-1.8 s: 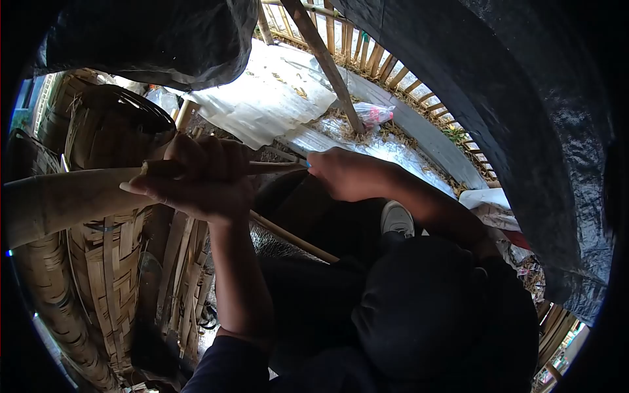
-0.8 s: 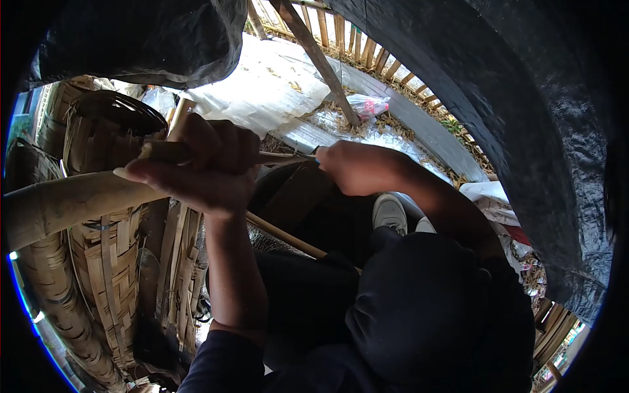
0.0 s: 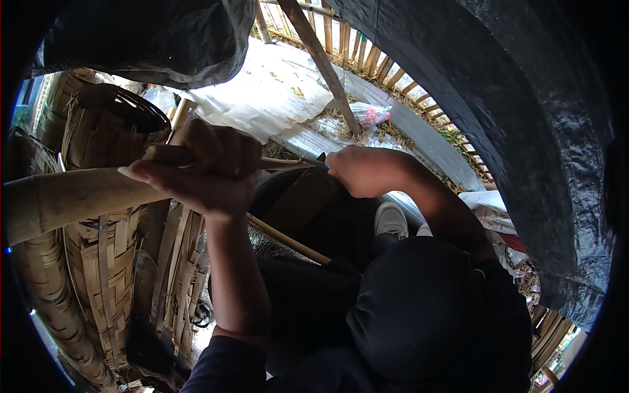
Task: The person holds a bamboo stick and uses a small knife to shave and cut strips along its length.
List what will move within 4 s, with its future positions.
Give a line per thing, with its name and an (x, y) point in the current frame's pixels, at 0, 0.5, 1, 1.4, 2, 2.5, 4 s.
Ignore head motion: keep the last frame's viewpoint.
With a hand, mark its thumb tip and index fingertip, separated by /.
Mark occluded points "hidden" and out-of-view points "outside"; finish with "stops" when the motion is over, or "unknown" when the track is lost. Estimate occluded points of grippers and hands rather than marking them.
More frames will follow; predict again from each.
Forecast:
thin split bamboo stick: (262, 163) (250, 159) (275, 162) (249, 153) (257, 156) (249, 156) (272, 155)
left hand: (124, 174)/(199, 169) (116, 168)/(189, 164) (136, 188)/(226, 174) (116, 164)/(183, 159) (121, 172)/(196, 161) (125, 172)/(213, 163) (131, 174)/(216, 162)
right hand: (344, 175)/(341, 172) (339, 182)/(342, 178) (339, 180)/(343, 177) (347, 179)/(350, 177) (344, 177)/(348, 176) (329, 174)/(335, 171) (344, 171)/(352, 168)

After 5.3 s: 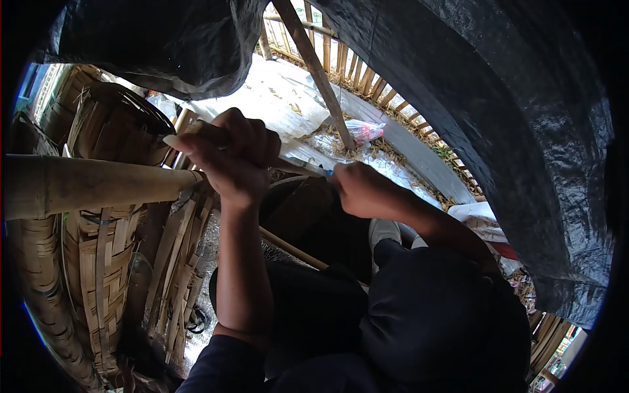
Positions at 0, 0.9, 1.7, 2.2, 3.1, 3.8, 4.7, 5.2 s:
thin split bamboo stick: (275, 162) (272, 159) (286, 169) (288, 190) (312, 180) (304, 186) (288, 218) (243, 259)
small blue-handled knife: (327, 174) (335, 180) (328, 174) (333, 183) (340, 179) (329, 179) (327, 189) (298, 184)
left hand: (160, 144)/(234, 150) (155, 142)/(222, 147) (163, 168)/(245, 174) (179, 229)/(251, 206) (189, 201)/(260, 191) (181, 229)/(258, 204) (147, 241)/(240, 226) (171, 252)/(218, 253)
right hand: (339, 181)/(343, 182) (341, 190)/(347, 189) (335, 183)/(342, 185) (339, 195)/(344, 193) (344, 187)/(352, 186) (347, 190)/(347, 185) (355, 204)/(348, 199) (309, 188)/(311, 181)

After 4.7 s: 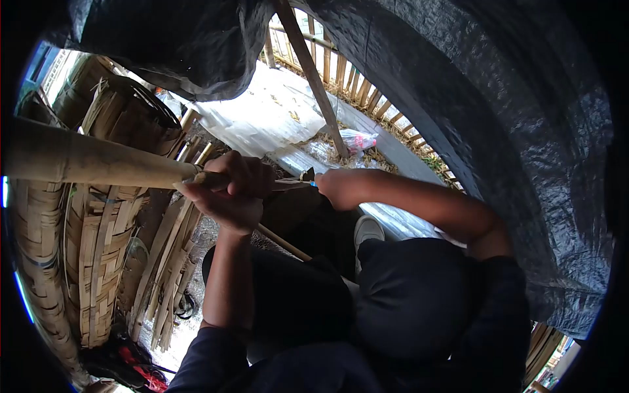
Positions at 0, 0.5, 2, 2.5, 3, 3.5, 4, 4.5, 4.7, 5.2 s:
thin split bamboo stick: (270, 184) (234, 218) (242, 186) (213, 208) (207, 209) (220, 217) (235, 208) (231, 203) (220, 199) (231, 197)
small blue-handled knife: (313, 183) (288, 177) (298, 183) (292, 188) (286, 189) (289, 186) (288, 186) (287, 178) stops
left hand: (164, 188)/(234, 190) (177, 208)/(214, 215) (189, 159)/(216, 183) (151, 181)/(190, 201) (145, 186)/(187, 199) (170, 203)/(214, 195) (180, 185)/(219, 186) (184, 187)/(225, 186) (167, 184)/(207, 183) (178, 179)/(217, 180)
right hand: (336, 197)/(331, 194) (297, 181)/(300, 176) (300, 184)/(304, 190) (293, 193)/(300, 196) (292, 196)/(293, 197) (293, 191)/(295, 192) (289, 194)/(294, 191) (291, 181)/(296, 184) stops

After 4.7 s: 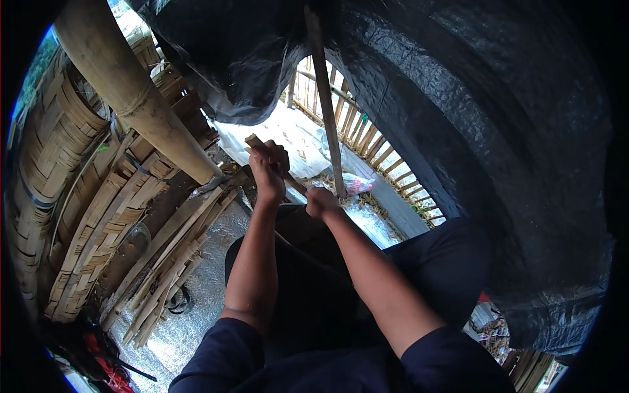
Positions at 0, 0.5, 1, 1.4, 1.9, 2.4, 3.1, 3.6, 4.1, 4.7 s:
thin split bamboo stick: (285, 175) (293, 176) (296, 178) (288, 177) (301, 177) (300, 177) (297, 172) (290, 168) stops
small blue-handled knife: (308, 193) (309, 192) (314, 200) (309, 193) (312, 196) (321, 202) (321, 208) (310, 196) (304, 197) (311, 197)
left hand: (252, 150)/(272, 164) (260, 149)/(279, 164) (258, 148)/(281, 165) (246, 147)/(271, 164) (262, 147)/(284, 165) (262, 146)/(284, 164) (258, 144)/(281, 164) (239, 141)/(267, 156) (225, 142)/(254, 155) (225, 139)/(252, 154)
right hand: (310, 196)/(309, 198) (313, 197)/(313, 198) (319, 208)/(320, 207) (313, 203)/(311, 202) (315, 202)/(314, 201) (324, 214)/(324, 211) (319, 216)/(321, 214) (311, 202)/(313, 206) (301, 200)/(304, 204) (312, 205)/(314, 207)

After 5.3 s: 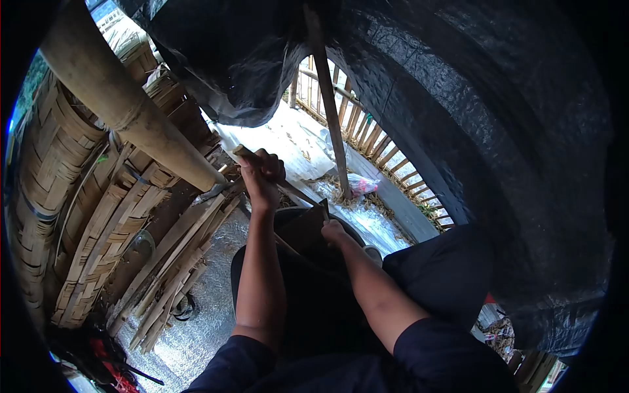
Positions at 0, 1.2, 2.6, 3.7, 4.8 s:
thin split bamboo stick: (283, 183) (275, 201) (304, 208) (270, 201) (274, 200)
small blue-handled knife: (326, 218) (315, 218) (309, 210) (286, 205) (288, 208)
left hand: (238, 160)/(264, 170) (271, 170)/(279, 172) (229, 189)/(259, 208) (202, 184)/(228, 197) (203, 181)/(235, 190)
right hand: (322, 222)/(324, 229) (309, 211)/(307, 216) (313, 207)/(308, 222) (289, 209)/(290, 220) (290, 212)/(292, 222)

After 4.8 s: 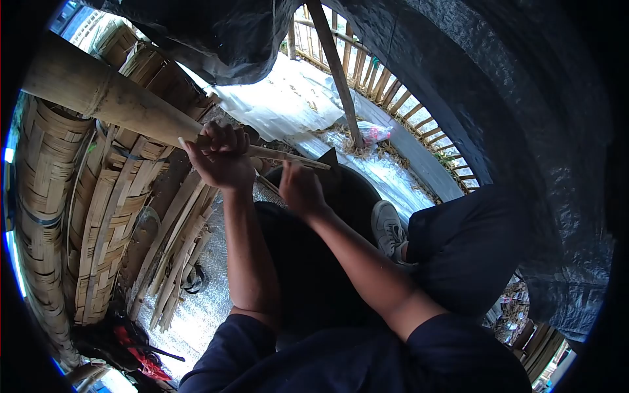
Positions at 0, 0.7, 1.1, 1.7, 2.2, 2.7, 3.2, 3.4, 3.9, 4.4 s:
thin split bamboo stick: (259, 152) (257, 150) (251, 157) (252, 154) (256, 150) (248, 154) (261, 146) stops
small blue-handled knife: (286, 161) (294, 159) (269, 166) (276, 162) (269, 145) (276, 152) (299, 154) (301, 155) (312, 157) (319, 163)
left hand: (176, 143)/(214, 146) (178, 141)/(212, 141) (164, 152)/(189, 147) (168, 145)/(193, 136) (190, 128)/(219, 139) (178, 139)/(204, 147) (185, 129)/(213, 139) (181, 124)/(209, 132) (174, 133)/(199, 135) (176, 131)/(203, 132)
right hand: (288, 165)/(293, 175) (294, 160)/(296, 175) (268, 166)/(275, 174) (280, 165)/(283, 169) (273, 156)/(276, 168) (280, 158)/(281, 164) (301, 160)/(301, 170) (303, 157)/(305, 165) (312, 157)/(313, 169) (321, 161)/(321, 173)

